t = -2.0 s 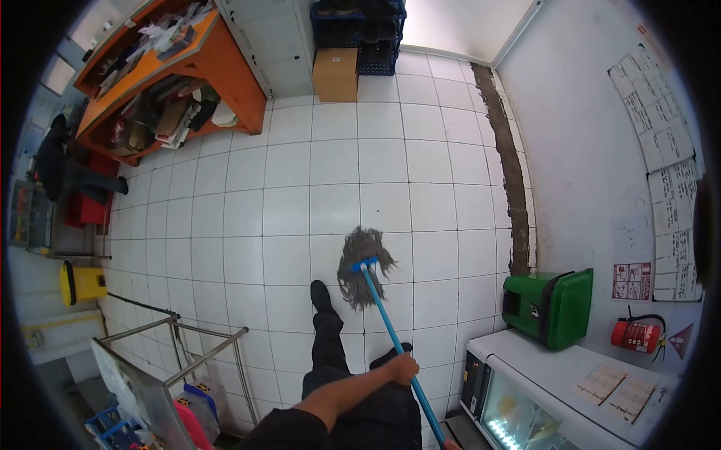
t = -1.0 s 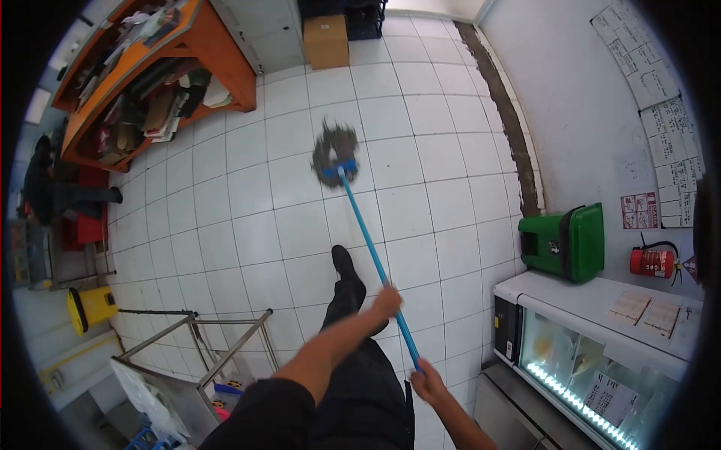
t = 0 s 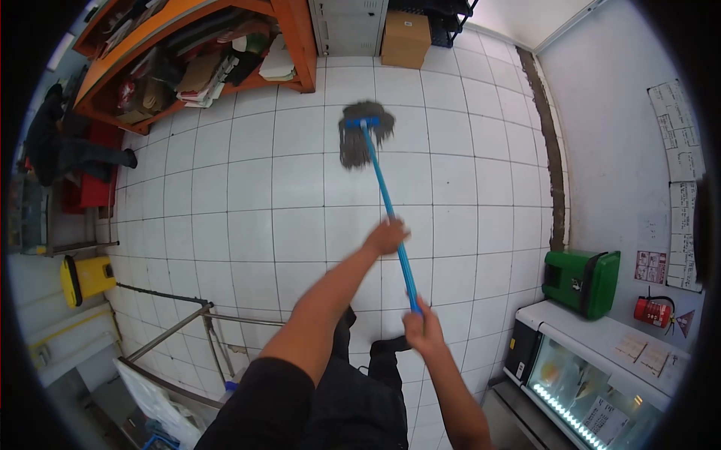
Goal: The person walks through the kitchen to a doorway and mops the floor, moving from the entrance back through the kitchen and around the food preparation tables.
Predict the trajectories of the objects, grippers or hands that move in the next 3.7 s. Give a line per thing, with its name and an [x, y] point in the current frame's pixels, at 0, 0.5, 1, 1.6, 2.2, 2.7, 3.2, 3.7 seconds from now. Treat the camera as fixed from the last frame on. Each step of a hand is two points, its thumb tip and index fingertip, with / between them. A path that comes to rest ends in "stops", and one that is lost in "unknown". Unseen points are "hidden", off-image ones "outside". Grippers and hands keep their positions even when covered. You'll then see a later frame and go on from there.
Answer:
string mop with blue handle: [382, 186] [368, 203] [333, 192] [291, 180] [349, 293] [283, 237] [299, 216] [292, 243]
left hand: [397, 242]/[402, 237] [372, 273]/[373, 264] unknown
right hand: [421, 299]/[412, 296] [394, 319]/[385, 322] unknown

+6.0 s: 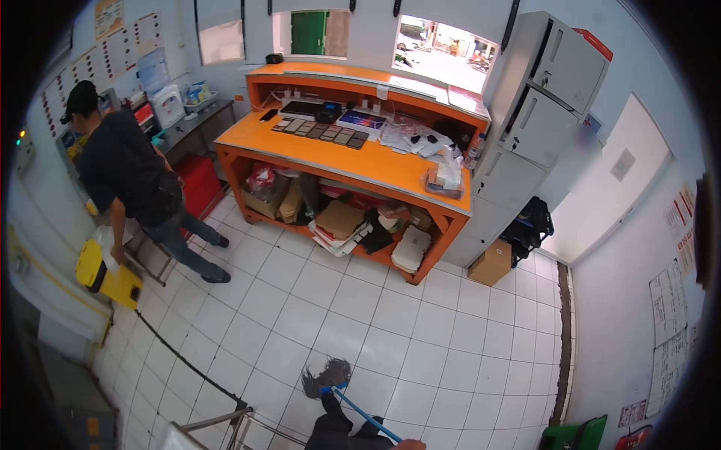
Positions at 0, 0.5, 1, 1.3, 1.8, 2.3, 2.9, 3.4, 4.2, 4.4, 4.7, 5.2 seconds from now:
string mop with blue handle: hidden [271, 333] [277, 358] [239, 305] [216, 267] [235, 318] [193, 227] [207, 284] [174, 247] [187, 264] [189, 263] [189, 231]

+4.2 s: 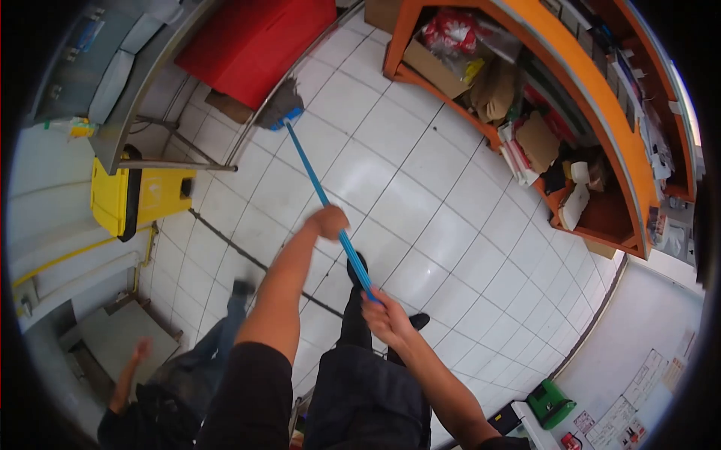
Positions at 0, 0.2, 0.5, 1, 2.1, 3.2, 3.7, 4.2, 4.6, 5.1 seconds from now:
string mop with blue handle: [315, 182] [356, 221] [359, 217] [410, 196] [494, 403] [224, 359] [228, 328] [184, 292] [282, 346] [227, 349]
left hand: [341, 238]/[338, 233] [393, 311]/[394, 305] [388, 302]/[386, 295] [384, 243]/[379, 238] [470, 406]/[471, 403] [289, 372]/[281, 369] [282, 354]/[283, 351] [224, 302]/[227, 299] [344, 366]/[345, 365] [272, 346]/[274, 345]
right hand: [379, 292]/[372, 300] [433, 369]/[424, 377] [421, 361]/[413, 369] [429, 316]/[422, 315] outside outside [283, 444]/[288, 437] [225, 369]/[222, 367] [367, 436]/[357, 436] [291, 390]/[292, 392]

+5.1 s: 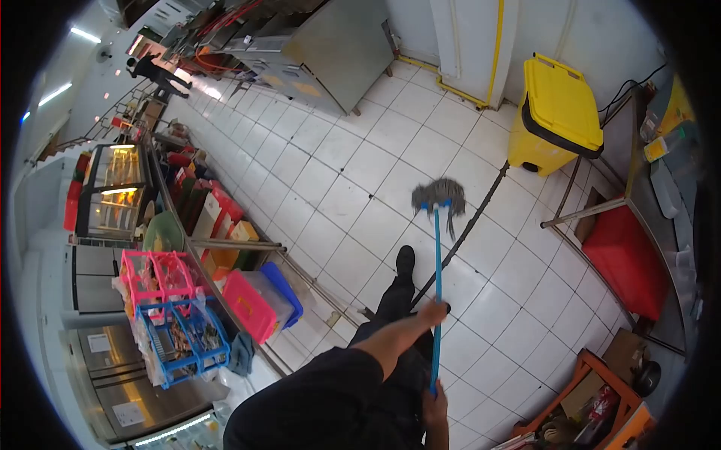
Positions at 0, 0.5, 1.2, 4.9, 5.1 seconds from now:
string mop with blue handle: [438, 270] [454, 318] [285, 212] [214, 125] [198, 124]
left hand: [440, 319]/[438, 319] [463, 373]/[464, 370] [323, 243]/[323, 240] [224, 126]/[226, 123] [212, 125]/[212, 126]
right hand: [441, 383]/[432, 378] [477, 434]/[471, 439] [307, 255]/[310, 262] [208, 109]/[207, 115] [194, 113]/[192, 117]

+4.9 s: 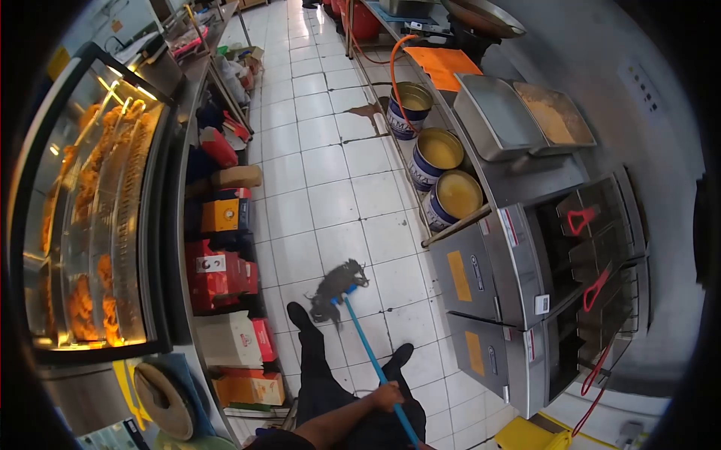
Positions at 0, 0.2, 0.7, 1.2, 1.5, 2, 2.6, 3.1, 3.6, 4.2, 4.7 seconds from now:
string mop with blue handle: [363, 337] [323, 271] [297, 190] [329, 149] [290, 90] [295, 95] [296, 34] [295, 35] [271, 16] [282, 0] outside
left hand: [395, 407]/[399, 403] [356, 330]/[354, 327] [313, 243]/[315, 241] [355, 202]/[352, 201] [287, 126]/[294, 112] [320, 111]/[326, 109] [297, 54]/[297, 52] [315, 34]/[316, 33] [279, 26]/[279, 27] [284, 11]/[283, 11] outside
right hand: [424, 441]/[413, 445] [374, 366]/[365, 368] [318, 265]/[318, 266] [376, 201]/[376, 208] [291, 110]/[294, 114] [332, 90]/[329, 87] [297, 41]/[297, 42] [318, 9]/[317, 7] [276, 12]/[275, 10] outside outside

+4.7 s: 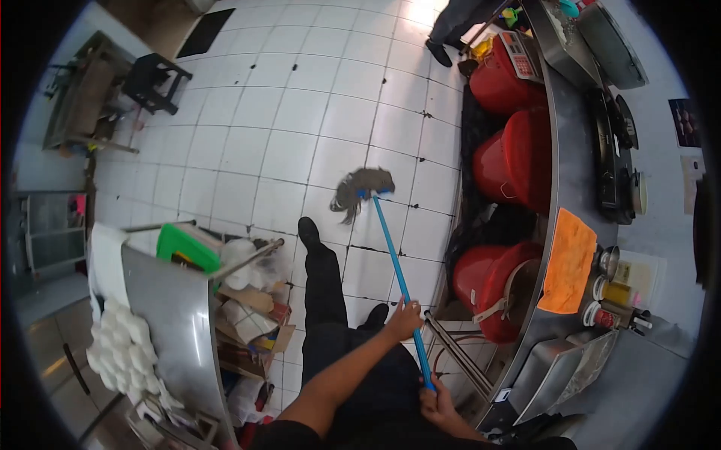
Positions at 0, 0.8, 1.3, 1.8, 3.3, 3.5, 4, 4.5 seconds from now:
string mop with blue handle: [394, 258] [411, 119] [436, 43] [426, 14] [302, 319] [309, 352] [174, 177] [129, 33]
left hand: [419, 325]/[418, 325] [401, 186]/[401, 188] [414, 74]/[415, 75] [368, 57]/[368, 55] [282, 260]/[288, 260] [296, 286]/[301, 288] unknown
right hand: [433, 378]/[423, 383] [416, 217]/[405, 210] [420, 64]/[409, 63] outside [247, 228]/[227, 221] [267, 270]/[245, 261] unknown

